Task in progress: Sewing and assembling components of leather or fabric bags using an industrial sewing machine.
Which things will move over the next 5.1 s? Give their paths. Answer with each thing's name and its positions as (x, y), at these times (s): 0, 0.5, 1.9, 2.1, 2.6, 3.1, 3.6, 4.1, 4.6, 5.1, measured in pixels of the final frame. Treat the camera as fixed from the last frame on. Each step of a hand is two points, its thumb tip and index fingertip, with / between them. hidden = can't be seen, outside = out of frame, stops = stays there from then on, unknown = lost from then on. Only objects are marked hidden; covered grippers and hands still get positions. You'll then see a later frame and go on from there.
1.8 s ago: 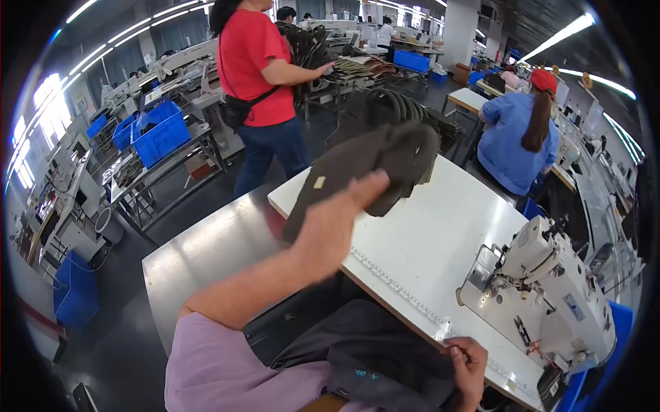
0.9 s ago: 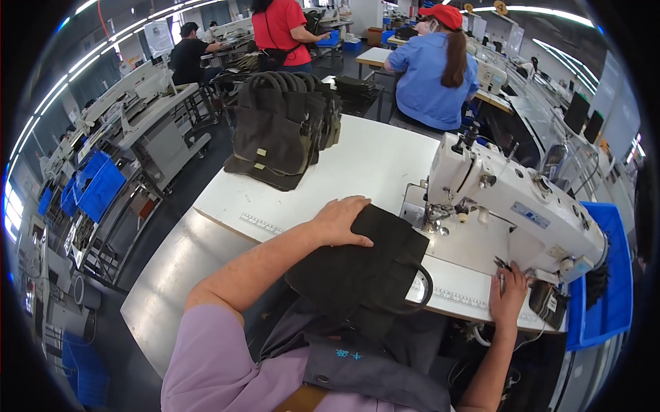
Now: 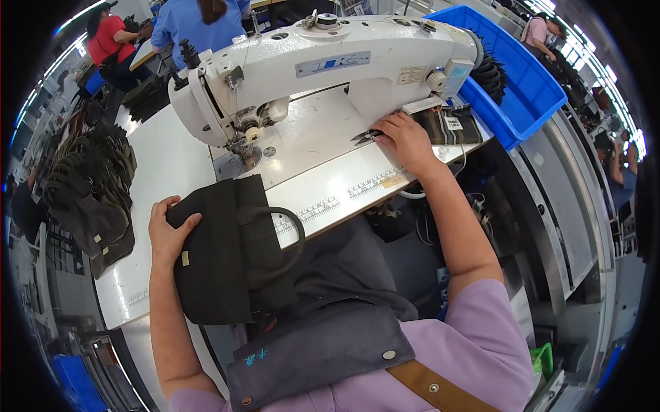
dark olive bag panel with handle and white lining: (229, 250) (228, 250) (272, 273) (269, 271) (257, 263) (252, 262) (270, 261) (279, 239) (288, 256) (285, 254)
left hand: (198, 215)/(178, 199) (180, 200)/(172, 188) (228, 232)/(237, 221) (234, 215)/(221, 219) (240, 232)/(233, 225) (245, 244)/(233, 244) (249, 232)/(240, 235) (254, 214)/(243, 218) (273, 220)/(264, 221) (271, 221)/(260, 225)
right hand: (379, 140)/(376, 127) (312, 176)/(303, 156) (249, 217)/(239, 198) (246, 213)/(247, 202) (246, 227)/(248, 224) (276, 237)/(277, 228) (253, 233)/(280, 207) (280, 235)/(314, 238) (288, 214)/(301, 197) (290, 218)/(299, 214)

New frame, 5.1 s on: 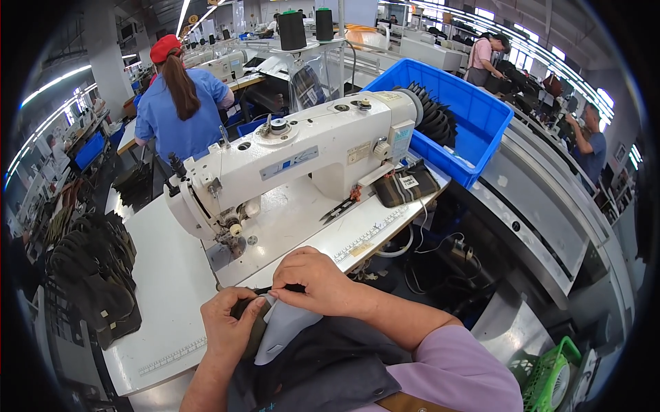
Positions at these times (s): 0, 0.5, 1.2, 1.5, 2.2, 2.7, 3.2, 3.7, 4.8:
left hand: (261, 299)/(253, 302) (263, 305)/(255, 306) (264, 305)/(256, 305) (267, 306)/(257, 305) (268, 312)/(258, 309) (269, 310)/(258, 308) (268, 310)/(254, 310) (268, 308)/(262, 302) (266, 305)/(260, 298)
right hand: (276, 294)/(283, 290) (283, 302)/(287, 295) (285, 301)/(289, 296) (287, 303)/(291, 298) (286, 305)/(290, 301) (288, 304)/(291, 301) (285, 305)/(290, 300) (287, 306)/(291, 300) (292, 295)/(297, 291)

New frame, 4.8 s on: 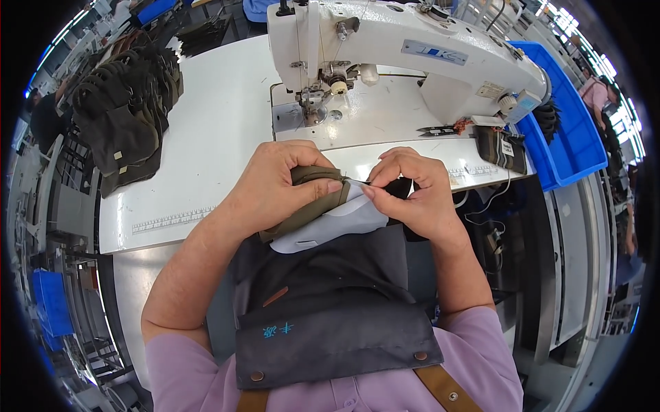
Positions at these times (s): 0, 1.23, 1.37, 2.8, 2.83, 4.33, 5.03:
dark olive bag panel with handle and white lining: (328, 211) (331, 222) (333, 227) (324, 205) (325, 203) (323, 192) (321, 192)
left hand: (334, 191)/(327, 180) (333, 204)/(325, 192) (330, 208)/(324, 196) (314, 143)/(305, 137) (314, 142)/(307, 135) (314, 151)/(320, 139) (306, 158)/(314, 140)
right hand: (369, 193)/(379, 190) (365, 204)/(374, 199) (358, 203)/(367, 197) (333, 141)/(336, 139) (332, 141)/(336, 138) (330, 130)/(339, 114) (327, 124)/(338, 119)

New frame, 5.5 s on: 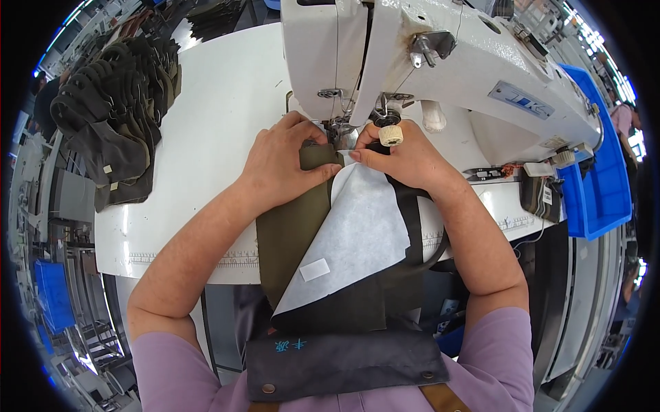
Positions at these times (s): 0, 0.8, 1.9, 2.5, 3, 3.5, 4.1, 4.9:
dark olive bag panel with handle and white lining: (338, 240) (339, 236) (341, 234) (340, 231) (339, 231) (338, 227) (337, 230) (337, 225)
left hand: (330, 168)/(317, 146) (327, 157)/(326, 144) (322, 142)/(319, 135) (321, 138)/(317, 134) (321, 138)/(318, 136) (320, 137)/(318, 135) (344, 183)/(341, 156) (337, 184)/(339, 151)
right hand: (353, 156)/(364, 147) (356, 151)/(361, 143) (359, 151)/(368, 143) (363, 150)/(369, 139) (364, 146)/(373, 142) (365, 146)/(374, 140) (362, 149)/(373, 138) (360, 144)/(362, 132)

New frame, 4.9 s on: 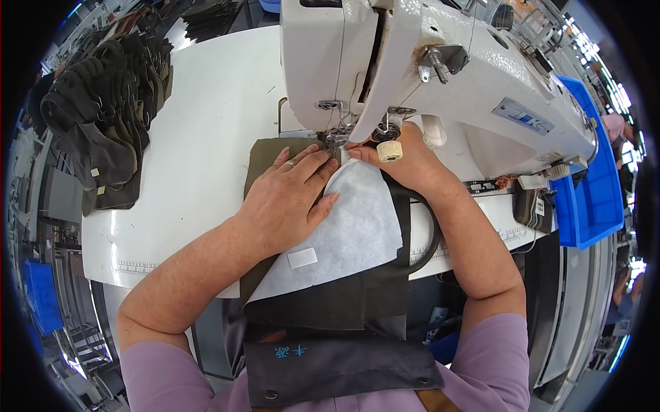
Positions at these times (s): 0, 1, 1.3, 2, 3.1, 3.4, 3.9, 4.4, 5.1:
dark olive bag panel with handle and white lining: (328, 237) (323, 227) (335, 222) (324, 240) (343, 228) (332, 222) (261, 208) (240, 182) (242, 177)
sewing machine handwheel: (593, 141) (593, 141) (590, 148) (587, 118) (588, 148) stops
left hand: (330, 196)/(332, 162) (309, 194)/(312, 171) (311, 187)/(313, 167) (328, 199)/(323, 171) (334, 219)/(329, 157) (347, 236)/(345, 160) (259, 242)/(301, 172) (281, 207)/(304, 158) (290, 198)/(303, 160)
right hand: (353, 155)/(356, 142) (533, 160)/(539, 144) (592, 154)/(592, 149) (590, 100)/(572, 85) (584, 145)/(592, 137) (549, 168)/(546, 151) (318, 191)/(321, 167) (316, 196)/(314, 171) (319, 183)/(319, 171)

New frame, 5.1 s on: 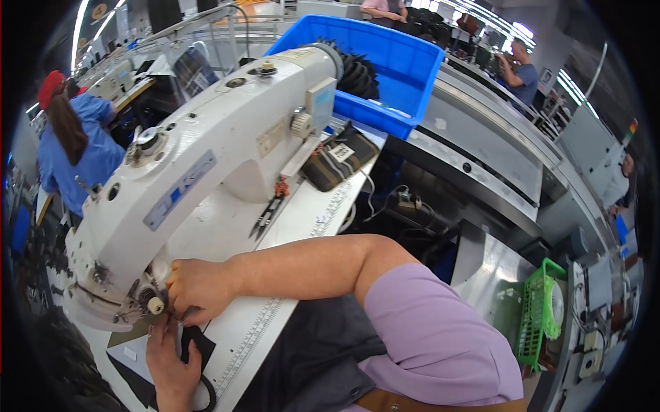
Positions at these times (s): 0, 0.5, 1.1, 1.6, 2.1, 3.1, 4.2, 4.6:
left hand: (189, 348)/(172, 321) (187, 346)/(173, 320) (198, 338)/(182, 312) (200, 338)/(185, 316) (196, 337)/(181, 315) (183, 330)/(179, 316) stops
right hand: (194, 323)/(188, 315) (197, 323)/(185, 314) (204, 315)/(193, 305) (204, 313)/(191, 305) (200, 315)/(185, 305) (199, 311)/(187, 305) (195, 307)/(188, 305) (201, 305)/(192, 302)

